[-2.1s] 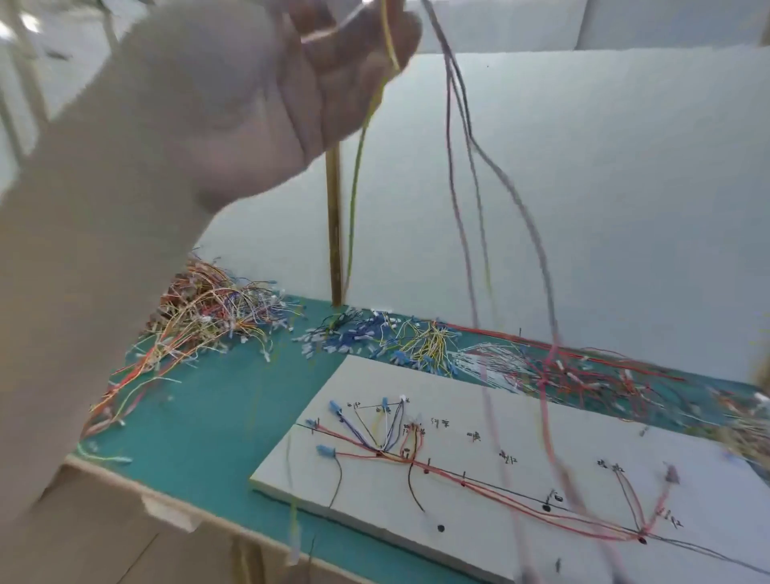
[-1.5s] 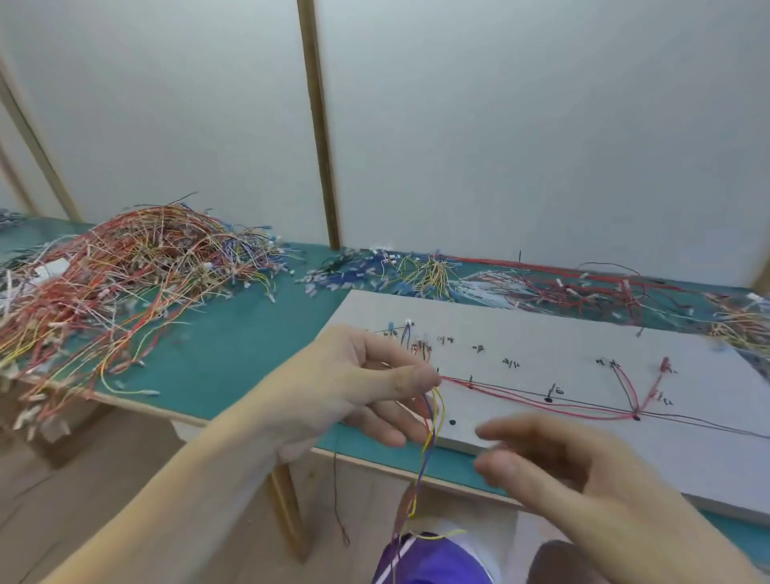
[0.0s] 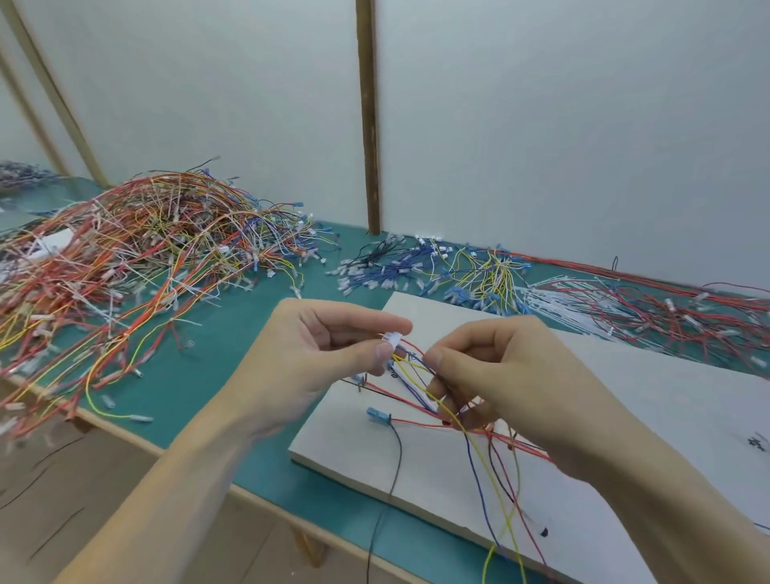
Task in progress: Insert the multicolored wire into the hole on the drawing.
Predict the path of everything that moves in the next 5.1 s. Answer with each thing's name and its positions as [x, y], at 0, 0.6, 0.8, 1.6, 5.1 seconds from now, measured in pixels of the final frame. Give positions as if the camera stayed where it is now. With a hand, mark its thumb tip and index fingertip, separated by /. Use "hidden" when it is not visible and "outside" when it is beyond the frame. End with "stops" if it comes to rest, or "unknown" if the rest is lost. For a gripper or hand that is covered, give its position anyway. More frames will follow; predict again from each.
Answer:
multicolored wire bundle with white connector: [463, 427] [428, 431] [425, 432] [433, 443] [532, 490]
left hand: [390, 351]/[399, 325] [349, 370]/[360, 357] [353, 378]/[361, 363] [352, 388]/[360, 387] [349, 388]/[358, 386]
right hand: [428, 357]/[428, 376] [432, 362]/[432, 379] [438, 391]/[440, 409] [449, 410]/[438, 426] outside

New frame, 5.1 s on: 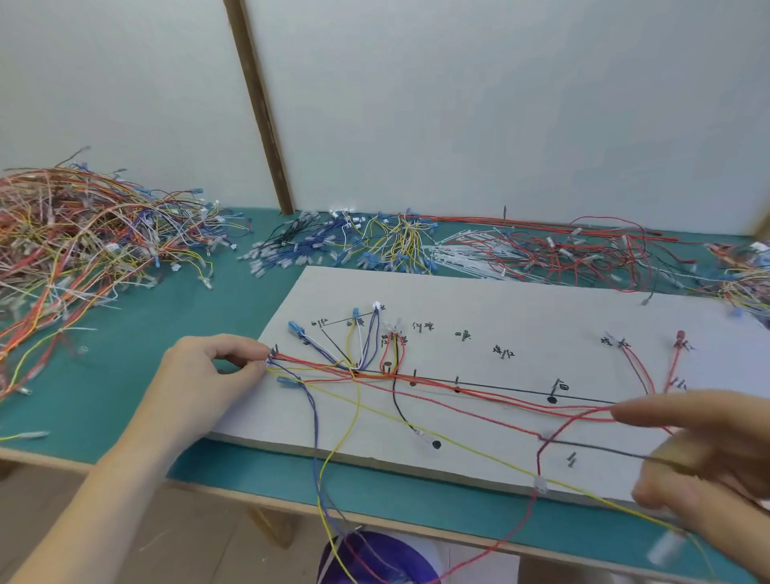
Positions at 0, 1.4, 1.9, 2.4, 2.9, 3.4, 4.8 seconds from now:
multicolored wire bundle with white connector: [421, 412] [478, 368] [497, 388] hidden hidden hidden hidden
left hand: [261, 361]/[268, 358] [260, 362]/[264, 342] [246, 356]/[239, 342] unknown
right hand: [634, 425]/[610, 368] [740, 352]/[719, 344] outside/[725, 394] unknown

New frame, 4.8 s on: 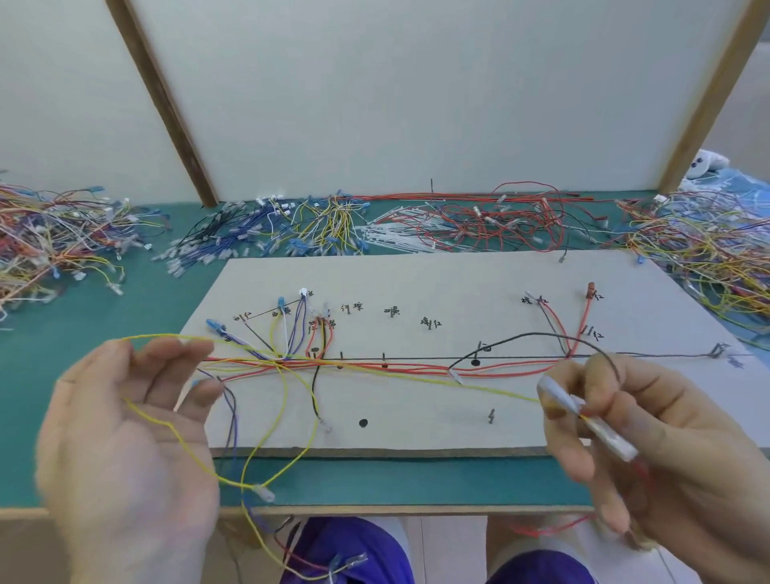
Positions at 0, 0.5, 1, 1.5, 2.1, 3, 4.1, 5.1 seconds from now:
multicolored wire bundle with white connector: hidden [382, 351] [393, 360] [404, 366] [413, 379] [393, 369] [384, 347] [379, 374]

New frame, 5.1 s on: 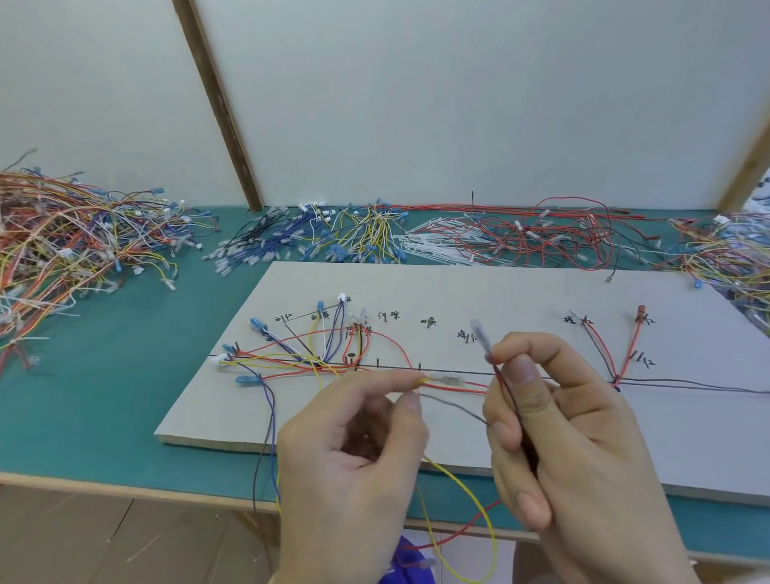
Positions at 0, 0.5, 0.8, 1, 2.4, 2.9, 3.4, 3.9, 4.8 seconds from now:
multicolored wire bundle with white connector: [423, 385] hidden hidden hidden hidden [376, 377] [371, 376] [370, 378] [364, 377]

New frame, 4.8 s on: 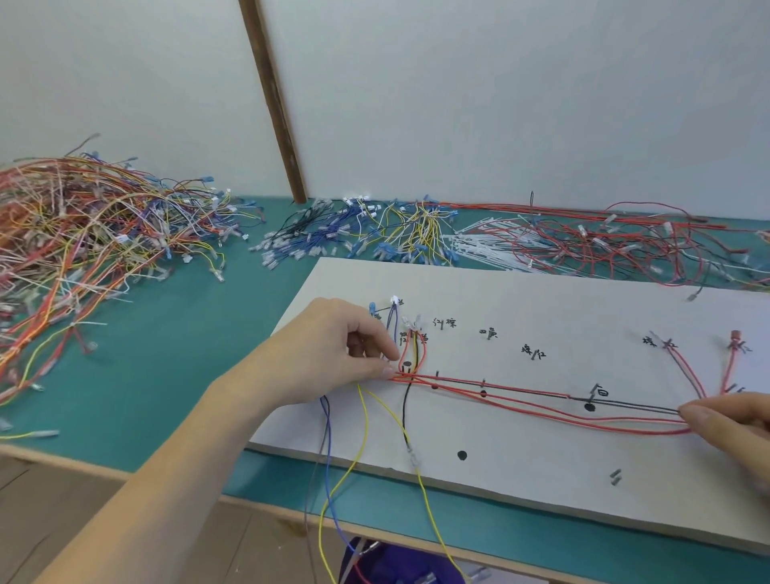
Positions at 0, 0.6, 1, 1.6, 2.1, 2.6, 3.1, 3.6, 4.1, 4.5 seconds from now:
multicolored wire bundle with white connector: [421, 388] [432, 382] [442, 382] [452, 382] [455, 383] [451, 383] [450, 380] [450, 384] [452, 387] [496, 385]
left hand: [390, 368]/[394, 362] [416, 368]/[423, 366] [435, 373]/[438, 372] [439, 375]/[441, 374] [440, 376]/[441, 375] [440, 374]/[441, 374] [437, 373]/[440, 374] [437, 372]/[440, 371] [442, 373]/[441, 373] [481, 377]/[489, 379]
right hand: [714, 408]/[685, 406] [729, 409]/[713, 414] [716, 413]/[705, 414] [756, 416]/[730, 401] [766, 454]/[721, 443] [641, 470]/[584, 434] [561, 444]/[539, 413] [577, 380]/[554, 391] [567, 391]/[561, 404] [560, 371]/[567, 394]

